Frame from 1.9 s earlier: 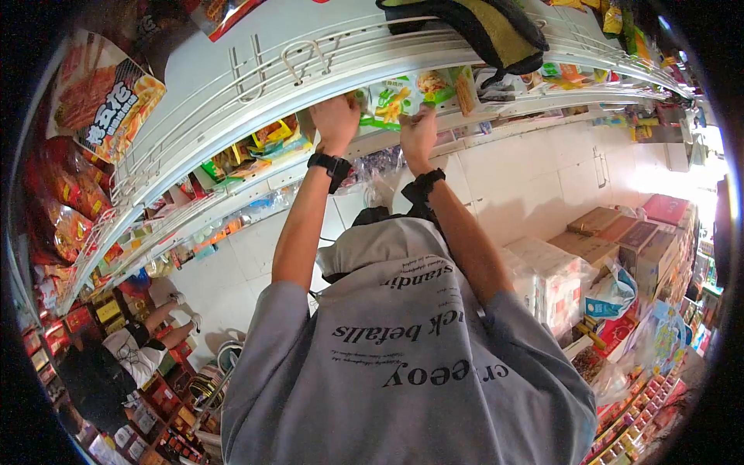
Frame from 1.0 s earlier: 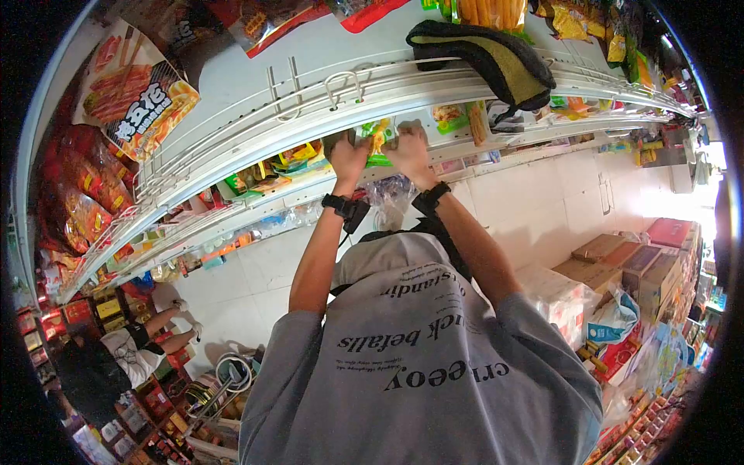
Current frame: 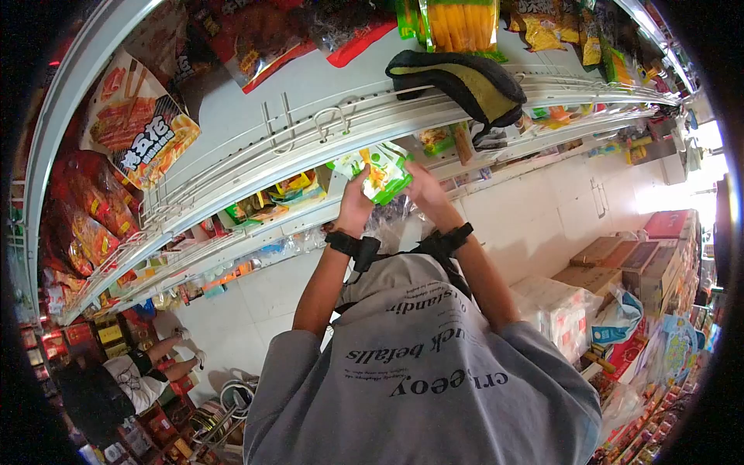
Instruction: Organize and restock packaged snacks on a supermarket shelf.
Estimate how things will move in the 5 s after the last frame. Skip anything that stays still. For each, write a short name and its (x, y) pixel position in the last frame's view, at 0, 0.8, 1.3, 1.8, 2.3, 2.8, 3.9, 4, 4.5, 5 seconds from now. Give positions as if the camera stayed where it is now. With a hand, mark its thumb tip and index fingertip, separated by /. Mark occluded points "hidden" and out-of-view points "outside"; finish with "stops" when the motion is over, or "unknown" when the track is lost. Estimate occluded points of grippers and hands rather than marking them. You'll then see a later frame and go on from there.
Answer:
green and white snack packets: (379, 170) (382, 160) (381, 158) (384, 156) (385, 154) (411, 194) (525, 199) (536, 193) (552, 146) (510, 132)
left hand: (367, 167)/(378, 161) (362, 167)/(356, 155) (358, 163)/(352, 150) (365, 162)/(361, 151) (368, 163)/(363, 162) (389, 181)/(391, 169) (506, 219)/(503, 202) (521, 212)/(518, 187) (505, 154)/(486, 119) (484, 160)/(486, 148)
right hand: (404, 165)/(404, 155) (397, 163)/(402, 147) (401, 159)/(404, 140) (399, 157)/(403, 137) (405, 155)/(406, 142) (447, 208)/(434, 206) (517, 217)/(520, 196) (524, 210)/(529, 193) (547, 156)/(544, 145) (510, 137)/(509, 126)

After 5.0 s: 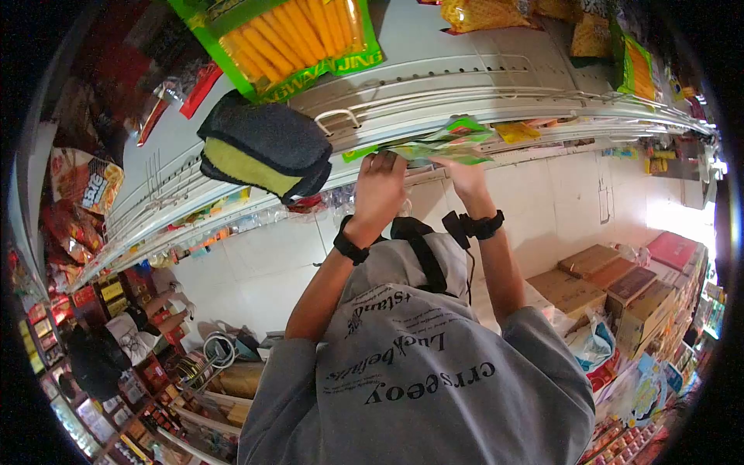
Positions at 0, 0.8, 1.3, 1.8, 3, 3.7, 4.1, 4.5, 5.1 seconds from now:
green and white snack packets: (432, 145) (397, 147) (398, 143) (391, 139) (404, 140) stops
white and green chicken feet packet: (365, 145) (365, 145) (365, 145) (365, 145) (356, 139) (335, 171) (394, 212) (416, 199) (411, 200)
left hand: (396, 178)/(401, 162) (394, 181)/(400, 161) (403, 181)/(400, 157) (398, 175)/(403, 154) (356, 146)/(322, 139) (338, 198)/(329, 184) (389, 237)/(388, 208) (395, 222)/(392, 207) (373, 178)/(374, 171)
right hand: (432, 152)/(435, 137) (414, 151)/(414, 126) (425, 136)/(418, 117) (414, 129)/(401, 117) (448, 143)/(447, 136) (459, 191)/(456, 187) (422, 204)/(420, 192) (438, 212)/(438, 205) (448, 224)/(430, 216)

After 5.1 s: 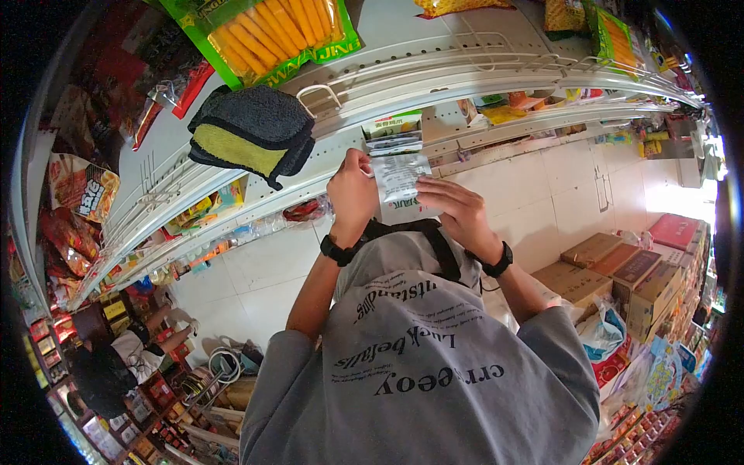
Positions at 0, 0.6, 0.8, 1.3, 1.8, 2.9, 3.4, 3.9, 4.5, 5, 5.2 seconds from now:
white and green chicken feet packet: (403, 188) (424, 134) (415, 129) (391, 130) (392, 126) hidden hidden hidden hidden hidden hidden
small display box of assorted snack packets: (394, 138) (394, 138) (394, 138) (394, 138) (396, 145) (394, 150) (404, 237) (417, 374) (396, 402) (403, 395) (406, 396)
left hand: (364, 170)/(364, 162) (383, 160)/(377, 147) (382, 162)/(378, 155) (382, 159)/(375, 151) (370, 137)/(367, 133) (362, 149)/(375, 146) (366, 215)/(381, 218) (422, 354)/(421, 350) (416, 398)/(415, 391) (436, 391)/(438, 375) (441, 405)/(454, 387)
right hand: (442, 208)/(423, 199) (474, 147)/(468, 133) (438, 128)/(435, 123) (408, 130)/(414, 125) (410, 130)/(413, 122) (420, 174)/(419, 161) (402, 276)/(428, 253) (384, 391)/(415, 380) (378, 401)/(389, 403) (389, 390)/(397, 396) (392, 392)/(399, 398)

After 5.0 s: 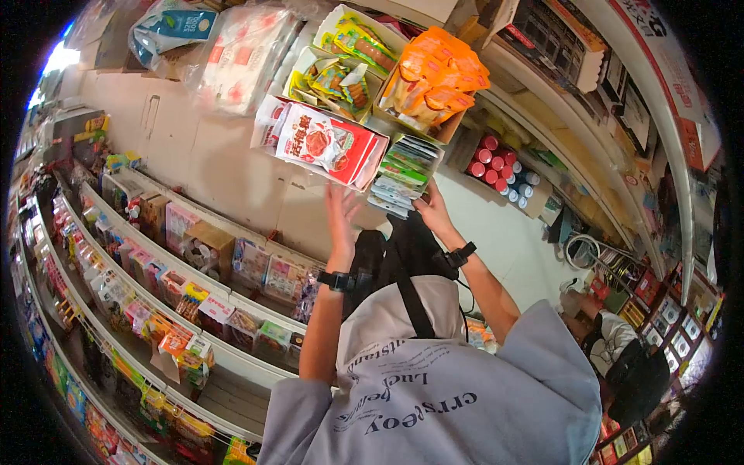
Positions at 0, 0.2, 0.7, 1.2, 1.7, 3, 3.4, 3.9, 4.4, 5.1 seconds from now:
yellow roasted wing packet: hidden hidden hidden hidden hidden (197, 357) (235, 369) (243, 394) (234, 412) (237, 420)
small box of green-striped snack packets: hidden hidden hidden hidden hidden (199, 357) (234, 367) (252, 384) (248, 391) (248, 391)
left hand: (334, 191)/(330, 181) (337, 172)/(315, 162) (326, 175)/(311, 168) (290, 250)/(300, 261) (258, 314)/(264, 309) (209, 363)/(211, 358) (250, 376)/(254, 372) (264, 385)/(267, 381) (253, 400)/(253, 403) (254, 411)/(250, 408)
right hand: (411, 201)/(419, 169) (409, 199)/(419, 168) (417, 196)/(423, 168) (438, 215)/(428, 221) (384, 247)/(384, 250) (194, 285)/(199, 281) (199, 315)/(202, 311) (239, 390)/(237, 390) (224, 404)/(225, 401) (234, 412)/(238, 408)

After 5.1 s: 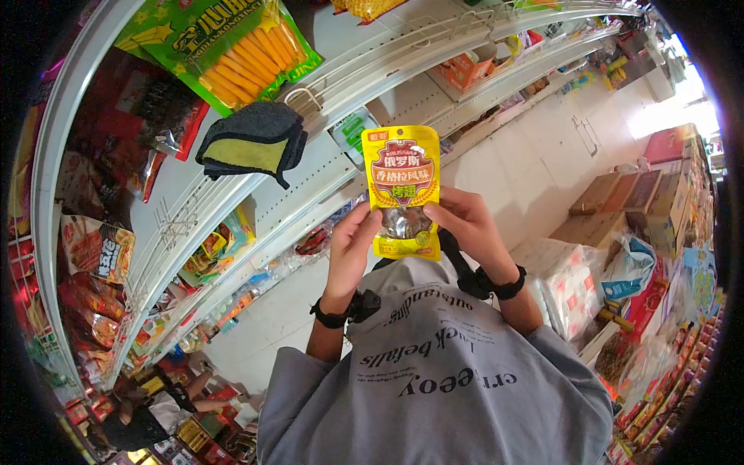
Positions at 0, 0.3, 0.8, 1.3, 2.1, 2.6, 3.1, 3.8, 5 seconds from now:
yellow roasted wing packet: (402, 192) (412, 198) (412, 204) (406, 214) (418, 230) (416, 224) (414, 225) (408, 220) (495, 180)
left hand: (387, 223)/(386, 204) (409, 251)/(398, 208) (407, 255)/(397, 214) (401, 255)/(394, 224) (399, 250)/(403, 235) (404, 241)/(408, 226) (397, 242)/(403, 227) (398, 249)/(401, 224) (490, 193)/(485, 179)
right hand: (425, 209)/(413, 200) (438, 215)/(424, 207) (432, 233)/(423, 216) (426, 244)/(419, 226) (444, 199)/(430, 208) (496, 198)/(484, 201) (548, 404)/(551, 452) (434, 275)/(428, 259) (526, 206)/(519, 199)

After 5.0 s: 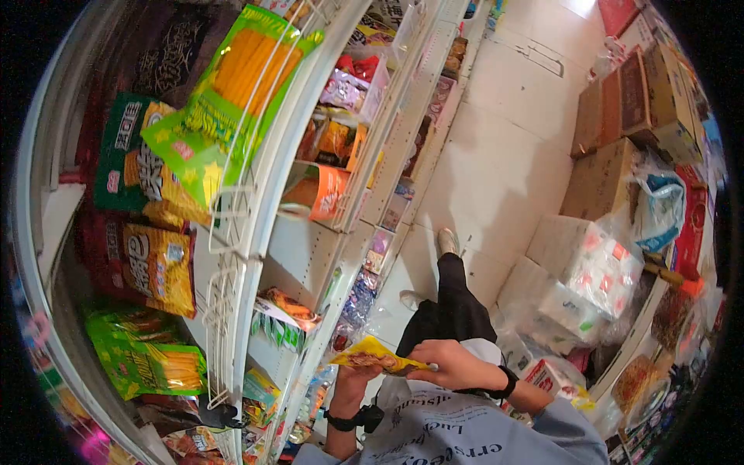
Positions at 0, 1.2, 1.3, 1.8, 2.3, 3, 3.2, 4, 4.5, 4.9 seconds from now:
yellow roasted wing packet: (378, 357) (363, 341) (355, 356) (335, 392) (313, 407) (294, 414) (294, 416) (308, 424) (317, 429) (322, 427)
left hand: (380, 368)/(376, 349) (371, 361)/(376, 351) (358, 371)/(366, 361) (318, 399)/(339, 388) (303, 415)/(318, 401) (289, 424)/(298, 408) (311, 439)/(296, 416) (328, 448)/(307, 427) (339, 449)/(319, 428) (339, 450)/(319, 428)
right hand: (412, 379)/(409, 365) (389, 376)/(393, 371) (380, 395)/(379, 383) (365, 433)/(365, 421) (361, 448)/(358, 438) (345, 447)/(342, 442) (347, 447)/(343, 442) (351, 444)/(346, 435) (339, 442)/(329, 430) (344, 437)/(339, 429)

